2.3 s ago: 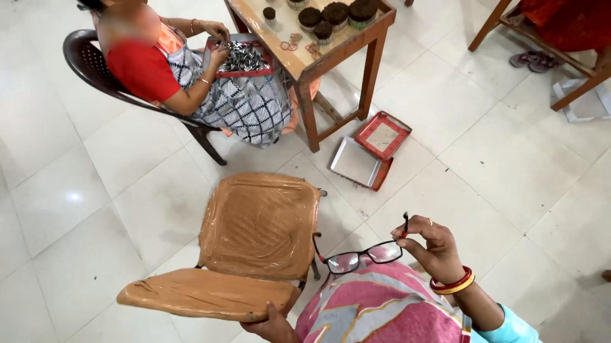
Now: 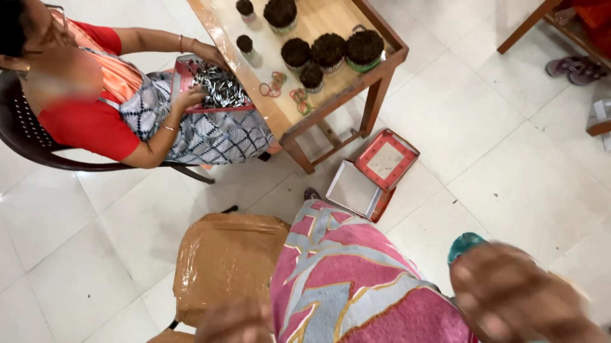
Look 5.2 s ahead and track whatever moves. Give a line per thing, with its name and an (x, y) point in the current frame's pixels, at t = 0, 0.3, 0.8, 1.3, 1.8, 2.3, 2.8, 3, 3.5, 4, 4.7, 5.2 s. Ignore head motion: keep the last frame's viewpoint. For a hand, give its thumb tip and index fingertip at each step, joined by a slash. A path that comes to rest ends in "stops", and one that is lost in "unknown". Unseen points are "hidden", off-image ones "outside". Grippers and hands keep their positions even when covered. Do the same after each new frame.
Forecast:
medium round bundle of brush heads: (296, 54) (296, 54) (296, 54) (296, 54) (296, 54) (317, 70) (299, 71) stops
large round bundle of brush heads: (327, 51) (327, 51) (327, 51) (327, 51) (327, 51) (327, 51) (356, 76) (345, 63) (348, 53) (343, 56) stops
small round bundle of brush heads: (311, 77) (311, 77) (311, 77) (311, 77) (311, 77) (311, 77) (311, 77) (311, 77) (311, 77) (311, 77) (348, 101) (340, 101)
right hand: (445, 292)/(454, 278) (313, 138)/(312, 125) (307, 134)/(311, 135) (302, 140)/(304, 139) (301, 141)/(302, 145) (281, 175)/(283, 180) (294, 138)/(299, 140) (292, 138)/(299, 141) (294, 136)/(299, 138) (298, 134)/(303, 135) stops

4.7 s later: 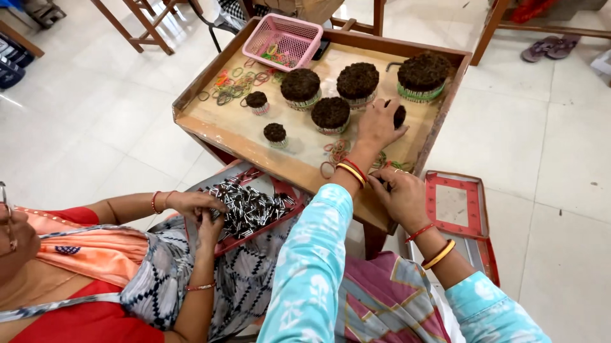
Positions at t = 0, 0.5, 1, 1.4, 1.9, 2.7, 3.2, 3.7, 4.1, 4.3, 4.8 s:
small round bundle of brush heads: (393, 117) (385, 122) (381, 107) stops
small bunch of pink and green rubber bands: (336, 152) (336, 152) (358, 154) (361, 140) stops
red cardboard tray of loose brush heads: (243, 207) (243, 207) (243, 207) (243, 207) (243, 207) (253, 185) (283, 215) (362, 257) (376, 258) (367, 253) (367, 253)
handful of brush heads with metal stems: hidden hidden hidden hidden hidden hidden hidden hidden hidden (365, 287) (364, 264)
left hand: (406, 126)/(396, 100) (396, 129)/(387, 111) (370, 129)/(357, 116) (350, 213)/(346, 195) (252, 266)/(247, 256) (225, 269)/(222, 262) (219, 272)/(228, 259) (318, 265)/(299, 240) (394, 298)/(360, 241) (382, 300)/(371, 268) (371, 277)/(372, 260)
right hand: (371, 177)/(374, 177) (368, 172)/(373, 172) (370, 171)/(375, 170) (370, 163)/(374, 163) (297, 201)/(304, 182) (310, 199)/(309, 189) (355, 238)/(349, 219) (451, 318)/(448, 287) (454, 319)/(462, 285) (418, 268)/(411, 244) (372, 262)/(365, 252)

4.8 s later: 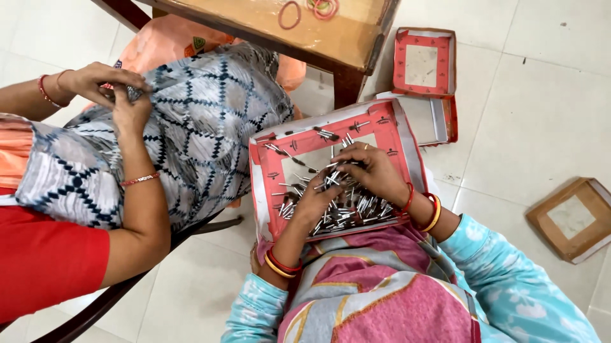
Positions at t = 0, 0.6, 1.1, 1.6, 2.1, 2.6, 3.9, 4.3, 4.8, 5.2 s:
handful of brush heads with metal stems: (331, 177) (325, 179) (335, 188) (325, 177) (319, 170) (306, 188) (327, 171) (328, 169) (307, 154) (330, 174)
left hand: (341, 188)/(339, 169) (336, 192)/(328, 169) (327, 205)/(327, 185) (320, 171)/(328, 176) (306, 165)/(324, 165) (330, 191)/(335, 179) (341, 177)/(318, 150) (319, 152)/(328, 152) (314, 167)/(300, 149) (336, 190)/(329, 168)
right hand: (340, 175)/(331, 165) (335, 216)/(321, 165) (332, 198)/(323, 177) (340, 222)/(323, 146) (329, 163)/(311, 159) (315, 191)/(307, 188) (337, 152)/(328, 158) (324, 187)/(323, 143) (330, 166)/(324, 143) (333, 167)/(324, 149)

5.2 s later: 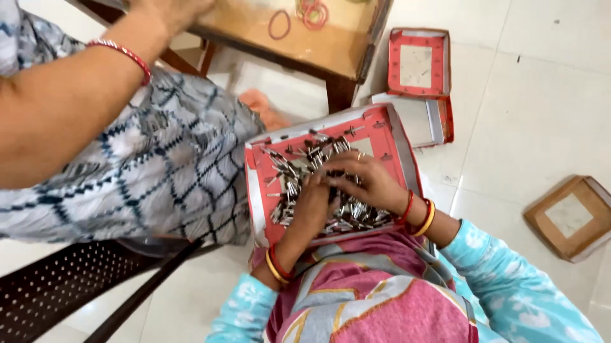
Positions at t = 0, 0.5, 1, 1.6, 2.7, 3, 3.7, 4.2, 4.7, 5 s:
handful of brush heads with metal stems: (331, 184) (328, 186) (328, 198) (326, 198) (323, 197) (322, 192) (324, 169) (340, 182) (330, 189) (332, 201)
left hand: (337, 198)/(330, 177) (324, 171)/(336, 167) (342, 196)/(341, 178) (329, 206)/(329, 178) (319, 178)/(324, 172) (334, 197)/(332, 175) (312, 165)/(329, 156) (340, 192)/(339, 173) (322, 170)/(333, 167) (335, 184)/(334, 168)
right hand: (333, 178)/(324, 161) (340, 180)/(330, 168) (332, 219)/(311, 176) (330, 221)/(311, 180) (324, 207)/(310, 185) (323, 220)/(303, 172) (331, 242)/(320, 231) (337, 190)/(329, 163) (330, 206)/(317, 181) (328, 221)/(307, 171)

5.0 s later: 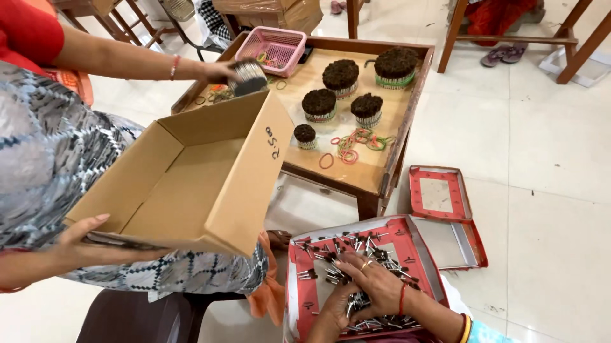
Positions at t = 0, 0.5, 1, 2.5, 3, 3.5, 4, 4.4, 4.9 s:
handful of brush heads with metal stems: (357, 298) (350, 280) (356, 295) (358, 289) (355, 284) (348, 282) (347, 281) (345, 278) (349, 302)
left hand: (360, 284)/(360, 270) (363, 287)/(351, 256) (355, 282)/(358, 270) (361, 287)/(360, 269) (365, 296)/(358, 262) (364, 291)/(352, 257) (362, 291)/(359, 272) (341, 267)/(340, 260) (355, 297)/(352, 277)
right hand: (354, 315)/(337, 261) (357, 280)/(349, 270) (354, 311)/(337, 259) (354, 311)/(340, 260) (353, 308)/(339, 273) (363, 275)/(354, 269) (359, 273)/(352, 266) (365, 290)/(353, 284) (356, 316)/(330, 278)

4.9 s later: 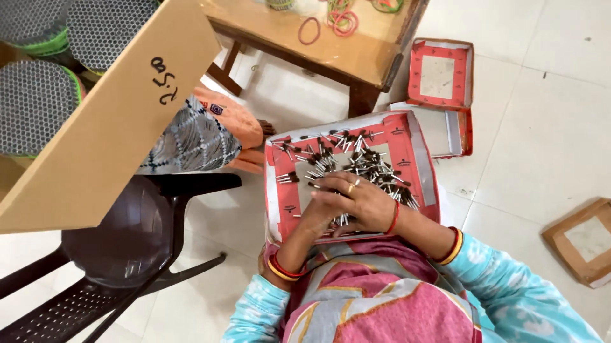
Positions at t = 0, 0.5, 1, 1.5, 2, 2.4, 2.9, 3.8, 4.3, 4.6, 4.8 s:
handful of brush heads with metal stems: (336, 208) (336, 207) (337, 205) (337, 204) (340, 207) (335, 191) (335, 192) (326, 197) (334, 190) (338, 187) (342, 184)
left hand: (343, 200)/(340, 180) (306, 157)/(311, 151) (331, 162)/(336, 157) (343, 191)/(345, 178) (344, 195)/(343, 175) (351, 201)/(334, 159) (349, 197)/(338, 162) (332, 193)/(330, 170) (331, 162)/(347, 146) (340, 148)/(339, 144) (340, 175)/(337, 169)
right hand: (344, 224)/(316, 189) (351, 243)/(343, 236) (355, 247)/(346, 239) (339, 228)/(321, 175) (343, 219)/(315, 179) (343, 194)/(333, 181) (347, 189)/(341, 183) (324, 234)/(308, 199) (336, 251)/(334, 242) (336, 251)/(335, 243) (337, 226)/(332, 199)

